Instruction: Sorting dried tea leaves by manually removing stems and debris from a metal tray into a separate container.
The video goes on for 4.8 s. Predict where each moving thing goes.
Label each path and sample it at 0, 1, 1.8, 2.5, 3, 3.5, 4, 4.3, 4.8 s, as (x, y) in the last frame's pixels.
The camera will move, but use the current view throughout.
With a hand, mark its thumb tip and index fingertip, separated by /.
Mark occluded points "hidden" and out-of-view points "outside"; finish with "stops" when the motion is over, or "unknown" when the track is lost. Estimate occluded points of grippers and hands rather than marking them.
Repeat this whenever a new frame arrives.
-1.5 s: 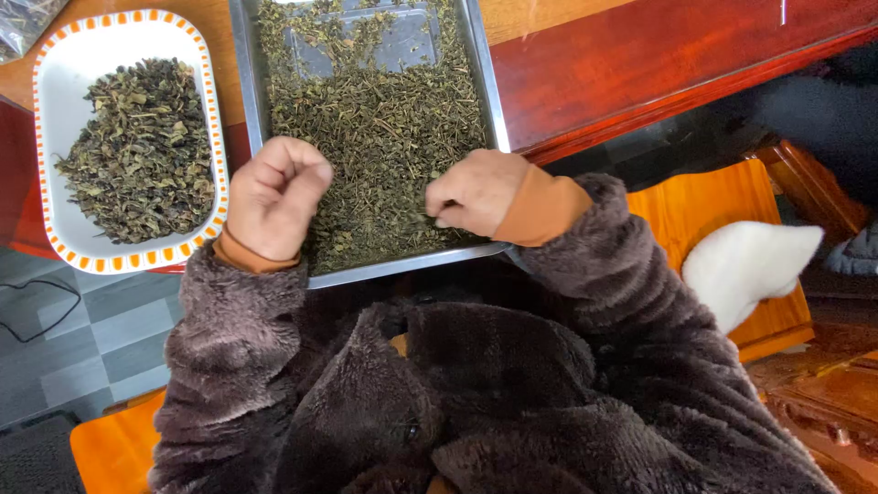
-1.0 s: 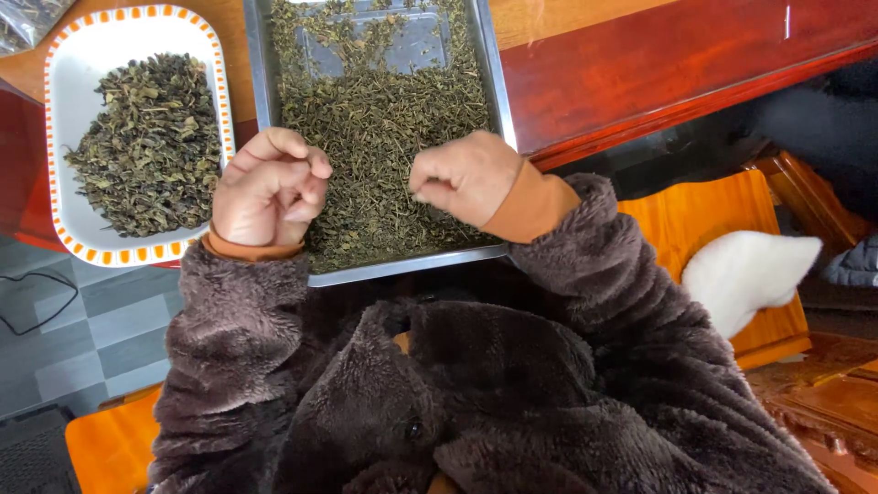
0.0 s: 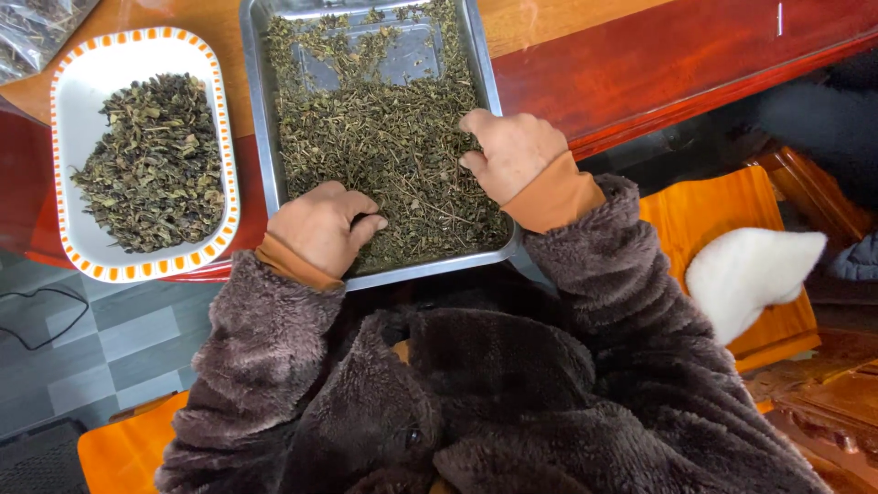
small bunch of dried tea leaves: hidden hidden hidden hidden hidden (432, 86) (437, 97) (440, 103) (444, 113)
left hand: (378, 215)/(376, 208) (350, 194)/(347, 199) (367, 209)/(355, 209) (358, 207)/(351, 211) (361, 206)/(353, 212) (354, 148)/(352, 161) (390, 136)/(378, 137) (372, 125)/(374, 130) (332, 127)/(330, 131)
right hand: (470, 157)/(468, 137) (409, 136)/(396, 103) (436, 133)/(431, 135) (384, 124)/(381, 116) (387, 94)/(385, 98) (418, 75)/(422, 75) (427, 80)/(416, 80) (416, 134)/(412, 139) (401, 132)/(404, 136)

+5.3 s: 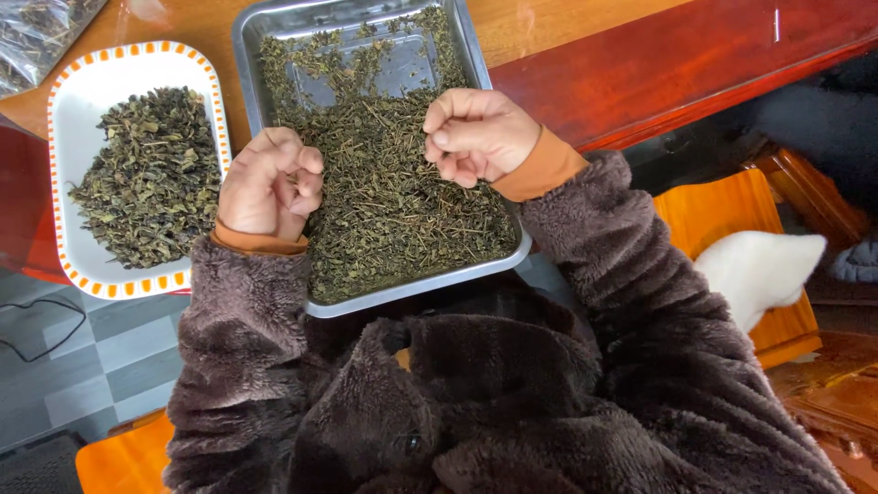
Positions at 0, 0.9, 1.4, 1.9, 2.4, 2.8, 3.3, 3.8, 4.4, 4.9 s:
dried tea leaf with stem: hidden hidden hidden hidden hidden (354, 152) (313, 133) (314, 145) hidden hidden
left hand: (294, 147)/(290, 152) (309, 159)/(307, 148) (305, 159)/(304, 149) (270, 141)/(273, 132) (277, 141)/(282, 123) (358, 169)/(359, 168) (301, 151)/(298, 132) (321, 160)/(330, 158) (257, 148)/(260, 123) (249, 147)/(267, 136)
right hand: (435, 136)/(430, 132) (430, 178)/(428, 184) (430, 149)/(431, 154) (366, 110)/(361, 113) (354, 120)/(338, 118) (366, 140)/(349, 145) (323, 145)/(320, 130) (387, 120)/(387, 118) (334, 171)/(327, 158) (352, 131)/(360, 133)

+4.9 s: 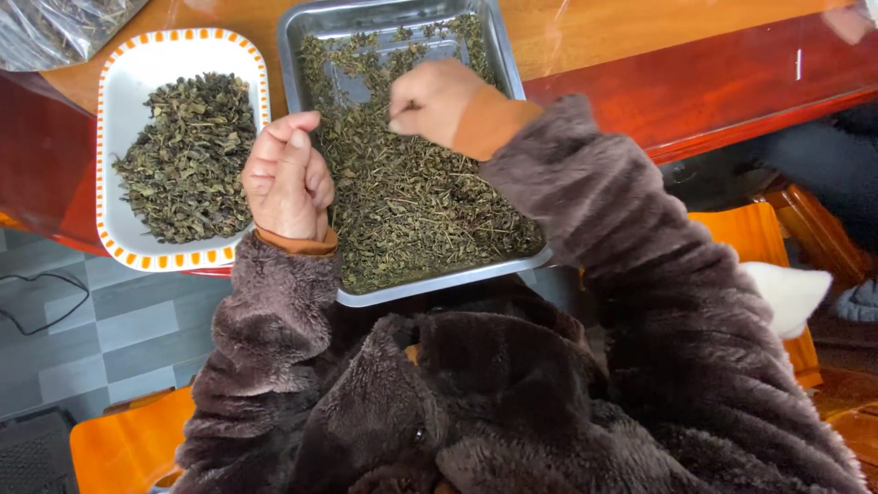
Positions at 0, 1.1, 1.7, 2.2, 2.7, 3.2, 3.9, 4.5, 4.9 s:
small bunch of dried tea leaves: hidden hidden hidden (509, 137) (514, 154) hidden hidden (499, 187) hidden
left hand: (297, 131)/(314, 122) (450, 133)/(448, 107) (399, 127)/(406, 116) (420, 128)/(423, 134) (426, 171)/(426, 165) (424, 145)/(429, 150) (440, 182)/(440, 167) (415, 197)/(421, 191) (383, 186)/(389, 164)
right hand: (391, 125)/(397, 128) (448, 88)/(451, 94) (453, 135)/(454, 131) (484, 102)/(492, 111) (491, 135)/(499, 126) (479, 140)/(469, 144) (436, 181)/(443, 196) (478, 168)/(463, 164) (476, 175)/(470, 178)

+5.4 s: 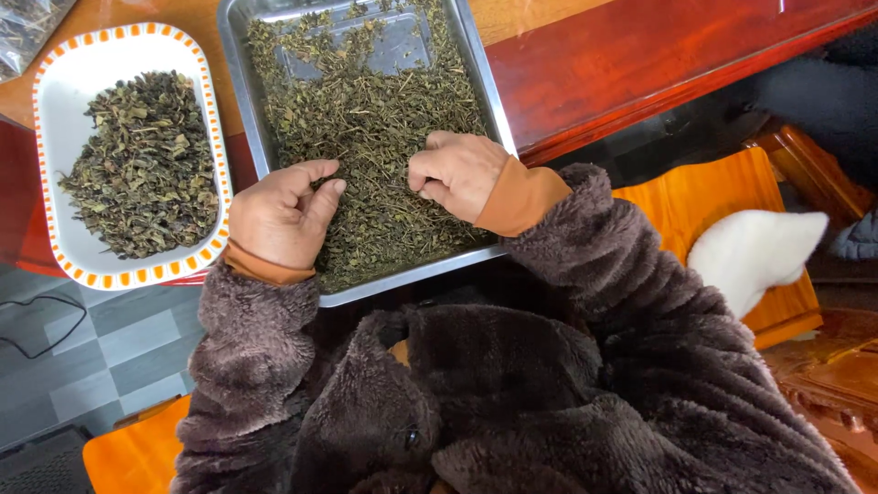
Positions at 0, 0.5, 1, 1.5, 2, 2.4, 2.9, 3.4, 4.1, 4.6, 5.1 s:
small bunch of dried tea leaves: hidden hidden hidden hidden (456, 163) (439, 172) hidden hidden hidden hidden hidden
left hand: (338, 183)/(337, 166) (332, 179)/(333, 169) (333, 182)/(334, 172) (331, 182)/(333, 172) (349, 180)/(344, 162) (268, 190)/(279, 165) (277, 211)/(276, 192) (292, 218)/(295, 200) (314, 200)/(306, 181) (326, 197)/(311, 193) (285, 168)/(303, 176)
right hand: (424, 187)/(418, 187) (442, 144)/(435, 150) (424, 190)/(425, 180) (426, 142)/(430, 158) (427, 119)/(434, 151) (414, 152)/(396, 161) (346, 248)/(318, 221) (388, 163)/(375, 141) (379, 164)/(380, 167) (415, 139)/(405, 142) (369, 163)/(356, 170)

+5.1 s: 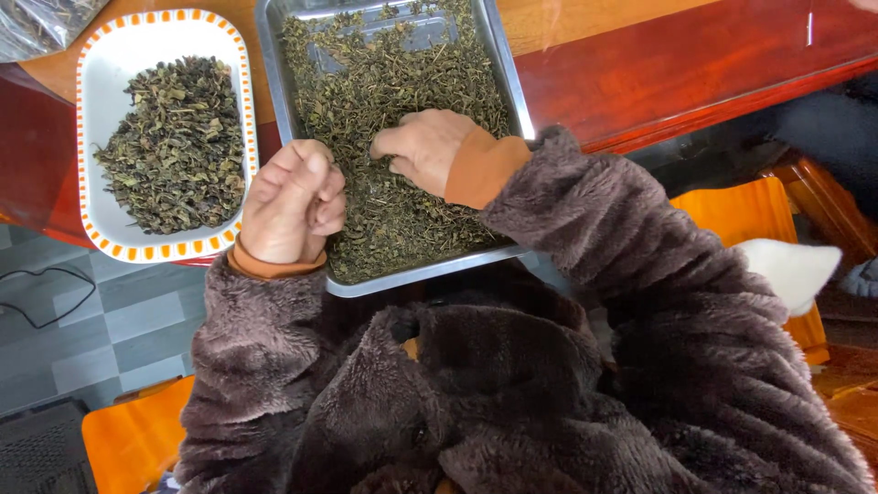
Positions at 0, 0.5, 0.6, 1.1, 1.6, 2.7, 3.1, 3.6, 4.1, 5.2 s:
small bunch of dried tea leaves: hidden (452, 151) (463, 147) (471, 159) hidden hidden hidden hidden hidden hidden
left hand: (317, 154)/(333, 164) (364, 180)/(366, 166) (376, 174)/(379, 167) (390, 173)/(389, 178) (391, 180)/(393, 177) (326, 153)/(336, 163) (319, 165)/(338, 164) (349, 166)/(366, 167) (406, 186)/(417, 154) (391, 156)/(392, 123)
right hand: (396, 157)/(382, 163) (422, 124)/(414, 136) (432, 125)/(431, 135) (447, 144)/(433, 142) (446, 203)/(438, 208) (448, 137)/(458, 149) (466, 162)/(456, 152) (448, 184)/(439, 188) (488, 116)/(474, 102) (457, 163)/(442, 163)

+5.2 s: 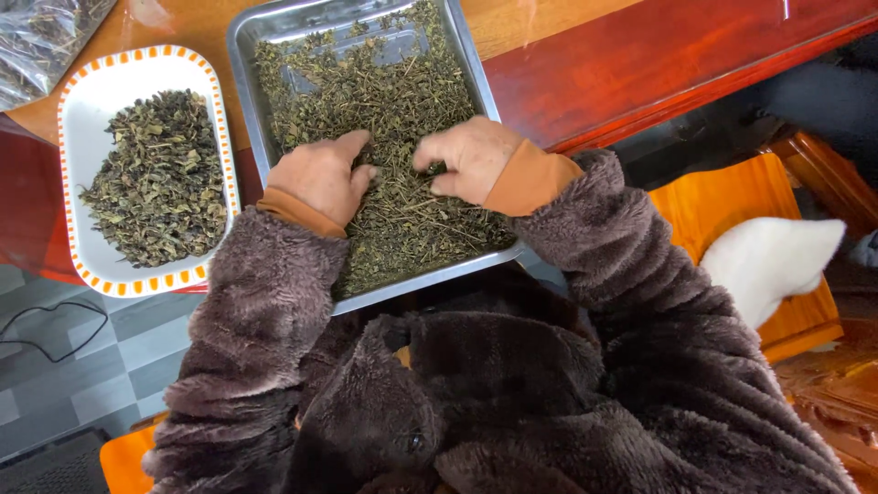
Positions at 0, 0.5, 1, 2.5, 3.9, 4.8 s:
left hand: (368, 171)/(367, 139) (362, 187)/(366, 167) (363, 192)/(365, 182) (355, 195)/(362, 186) (362, 176)/(367, 175) (296, 167)/(290, 182)
right hand: (433, 173)/(419, 174) (399, 139)/(390, 135) (404, 122)/(409, 130) (389, 151)/(380, 160) (419, 188)/(406, 186) (420, 121)/(425, 119)

